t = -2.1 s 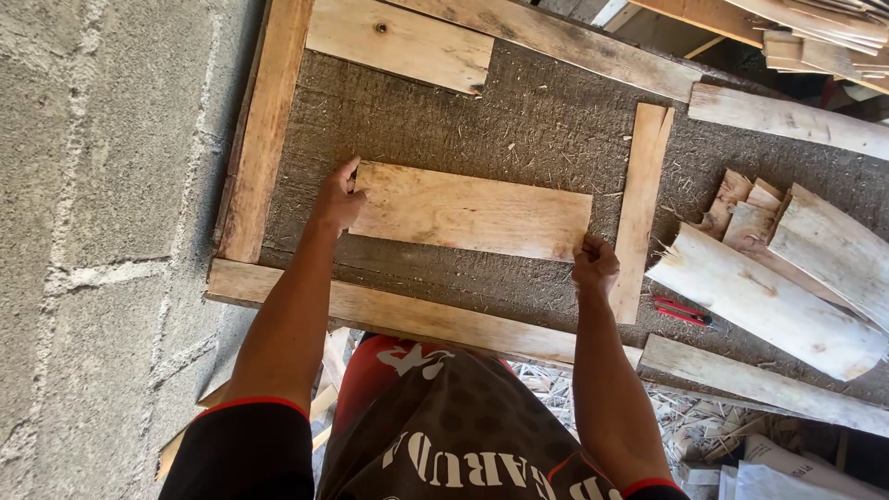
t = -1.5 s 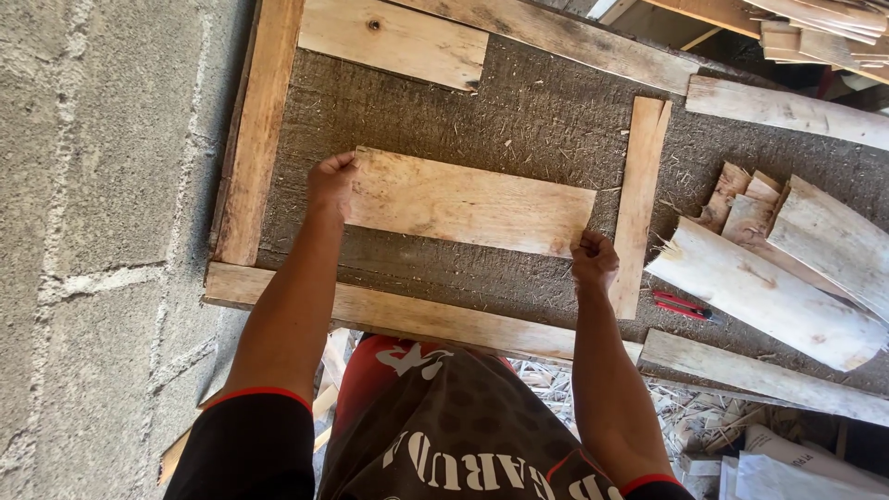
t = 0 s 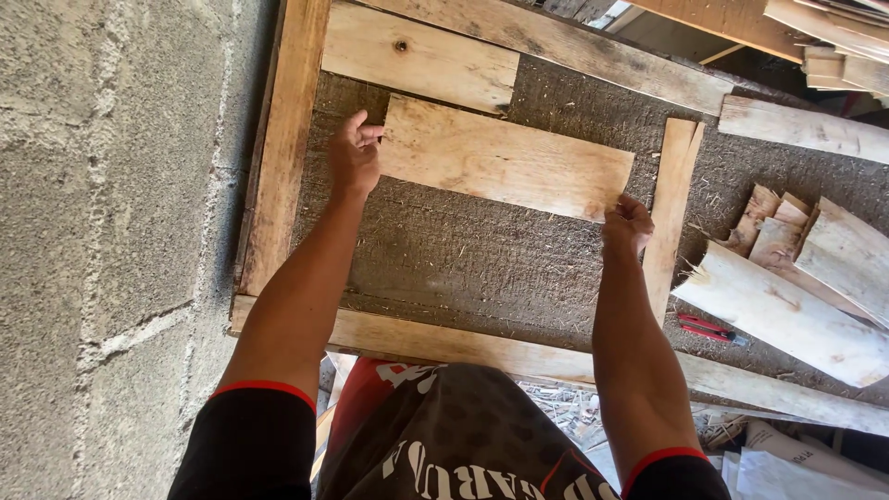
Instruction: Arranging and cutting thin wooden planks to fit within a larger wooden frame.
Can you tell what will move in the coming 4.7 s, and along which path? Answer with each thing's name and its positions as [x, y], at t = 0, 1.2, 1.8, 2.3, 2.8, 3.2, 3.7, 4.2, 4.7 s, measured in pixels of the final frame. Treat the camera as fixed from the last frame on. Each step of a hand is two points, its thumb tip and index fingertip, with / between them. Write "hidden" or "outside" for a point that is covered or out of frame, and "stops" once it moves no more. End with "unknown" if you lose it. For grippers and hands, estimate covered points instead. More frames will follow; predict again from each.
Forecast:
wide thin wooden plank: [504, 158] [517, 157] [517, 170] [512, 195] [508, 201] [503, 200] [504, 197] [479, 174] [440, 133]
left hand: [370, 145]/[364, 112] [385, 156]/[389, 124] [402, 157]/[390, 136] [396, 152]/[394, 143] [390, 156]/[387, 164] [353, 156]/[361, 157] [382, 196]/[378, 189] [341, 167]/[347, 158] [312, 137]/[295, 100]
right hand: [608, 210]/[618, 199] [622, 204]/[631, 195] [621, 207]/[630, 203] [609, 217]/[627, 212] [606, 218]/[622, 213] [604, 218]/[622, 213] [602, 217]/[620, 212] [585, 210]/[598, 203] [552, 186]/[560, 177]

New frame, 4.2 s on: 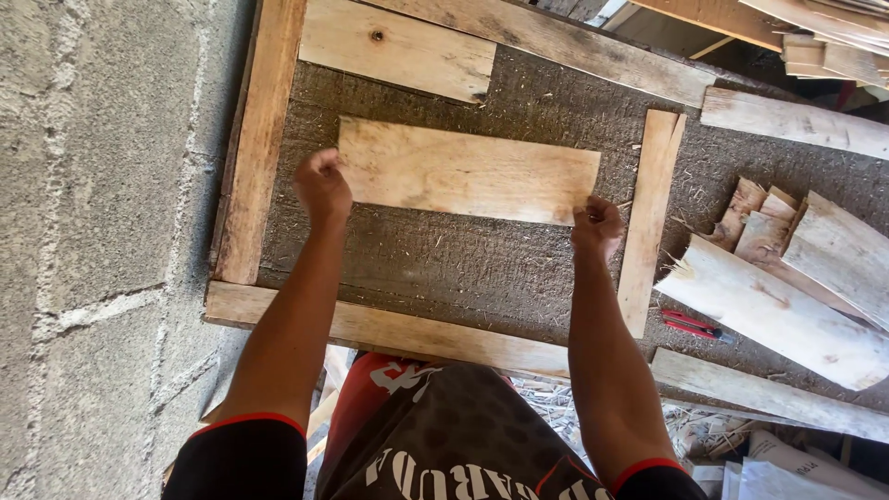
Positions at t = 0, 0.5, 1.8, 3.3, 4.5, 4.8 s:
wide thin wooden plank: [467, 172] [428, 131] [424, 123] stops
left hand: [329, 164]/[336, 155] [300, 134]/[283, 97] [311, 135]/[293, 98] [318, 139]/[302, 112] [493, 169]/[503, 134] [496, 181]/[496, 145]
right hand: [575, 209]/[588, 202] [541, 184]/[548, 176] [534, 186]/[545, 168] [528, 187]/[546, 165] [616, 278]/[661, 267] [615, 276]/[661, 268]

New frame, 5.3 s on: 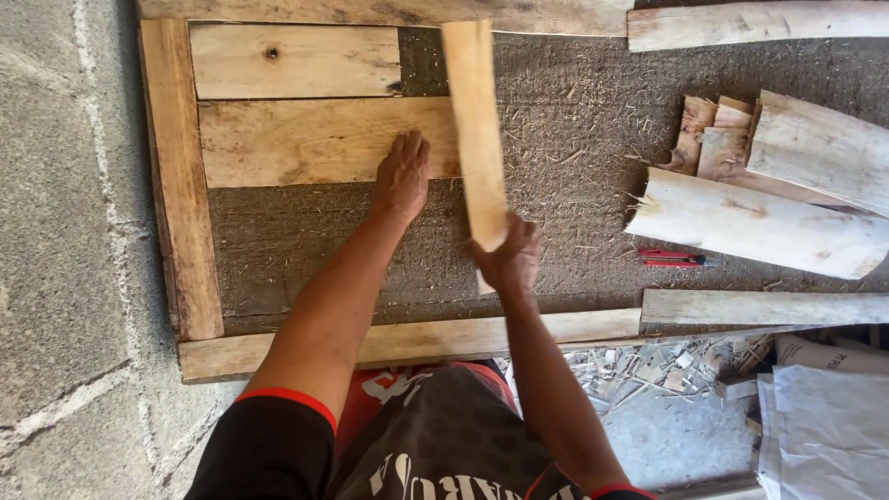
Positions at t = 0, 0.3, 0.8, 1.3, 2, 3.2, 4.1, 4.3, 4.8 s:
narrow wooden strip: [481, 156] [450, 162] [450, 162] [451, 164] [449, 171] [525, 201] [561, 216] [562, 214] [574, 187]
left hand: [415, 167]/[420, 146] [404, 163]/[423, 128] [412, 168]/[442, 140] [400, 165]/[425, 130] [420, 188]/[414, 137] [401, 176]/[418, 142] [404, 183]/[418, 150] stops
right hand: [470, 246]/[513, 217] [436, 248]/[476, 203] [437, 247]/[479, 205] [436, 248]/[483, 208] [435, 249]/[480, 207] [572, 189]/[548, 170] [597, 223]/[576, 178] [594, 208]/[563, 180] [613, 187]/[596, 149]

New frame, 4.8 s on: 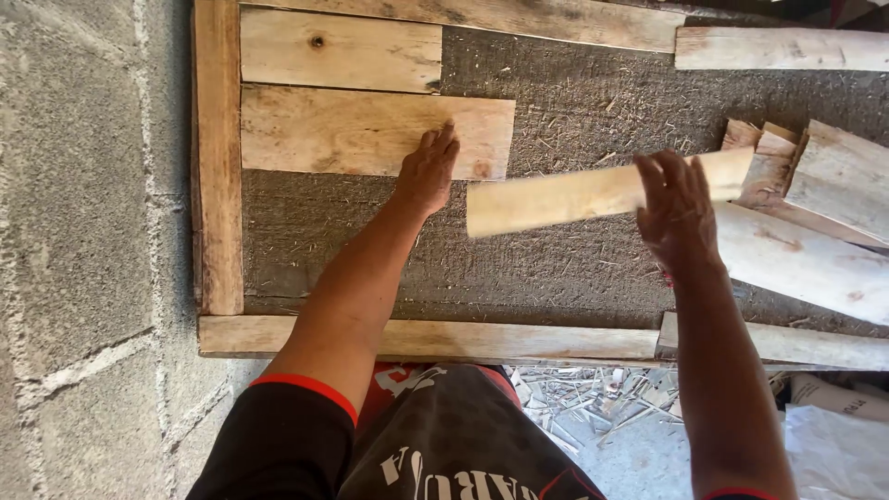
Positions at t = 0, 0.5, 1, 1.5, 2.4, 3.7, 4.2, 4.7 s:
narrow wooden strip: [608, 193] [487, 183] [479, 181] stops
left hand: [437, 174]/[452, 138] [431, 180]/[448, 141] [429, 159]/[471, 138] [420, 156]/[463, 134] [423, 156]/[470, 136] [425, 150]/[469, 134] [430, 150]/[459, 129] [427, 151]/[468, 138]
right hand: [649, 196]/[636, 156] [468, 232]/[513, 199] [453, 238]/[502, 199] stops

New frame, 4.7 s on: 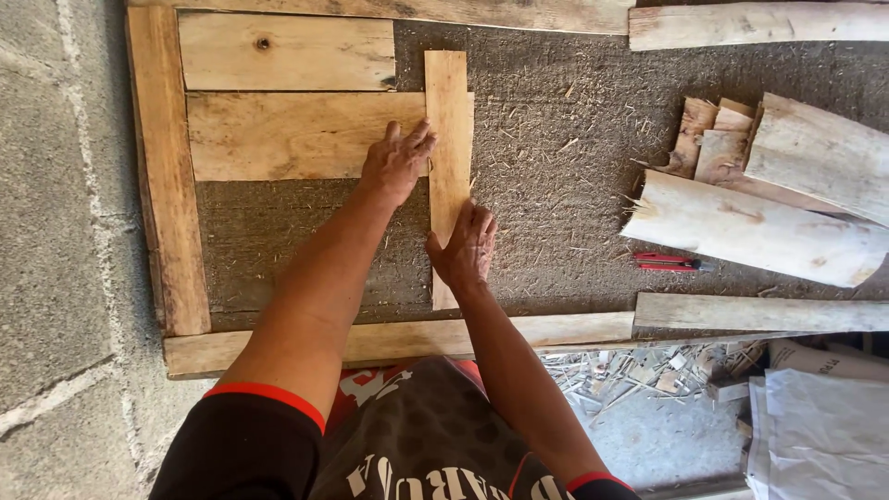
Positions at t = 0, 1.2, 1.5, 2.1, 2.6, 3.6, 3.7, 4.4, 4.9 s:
red utility knife: [667, 262] [667, 262] [667, 262] [667, 262] [667, 262] [659, 265] [659, 264] [577, 199] [499, 128]
left hand: [391, 152]/[433, 136] [386, 153]/[438, 136] [395, 153]/[439, 134] [395, 153]/[438, 136] [441, 203]/[433, 134] [448, 199]/[446, 129] [447, 197]/[448, 128] [440, 166]/[450, 132] [436, 158]/[449, 124]
right hand: [433, 240]/[470, 201] [430, 242]/[469, 200] [429, 240]/[471, 198] [431, 240]/[469, 199] [433, 240]/[472, 196] [671, 266]/[662, 252] [674, 272]/[662, 253] [567, 209]/[574, 209] [496, 152]/[493, 145]

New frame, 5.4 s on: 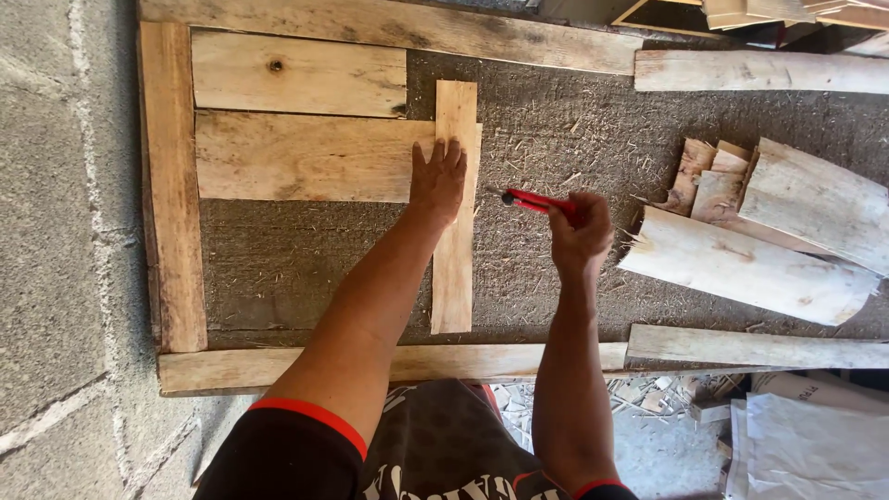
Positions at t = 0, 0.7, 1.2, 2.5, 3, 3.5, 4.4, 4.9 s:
red utility knife: [539, 203] [494, 188] [481, 159] [477, 210] [474, 241] [486, 170] [479, 169] [478, 222]
left hand: [453, 181]/[461, 148] [445, 191]/[461, 151] [446, 198]/[459, 150] [441, 197]/[459, 150] [442, 202]/[457, 153] [442, 209]/[461, 153] [464, 177]/[466, 154] [451, 180]/[463, 152]
right hand: [558, 207]/[572, 201] [498, 199]/[496, 177] [492, 167]/[486, 151] [485, 213]/[479, 203] [482, 256]/[478, 237] [493, 175]/[485, 160] [489, 177]/[480, 161] [486, 229]/[482, 216]

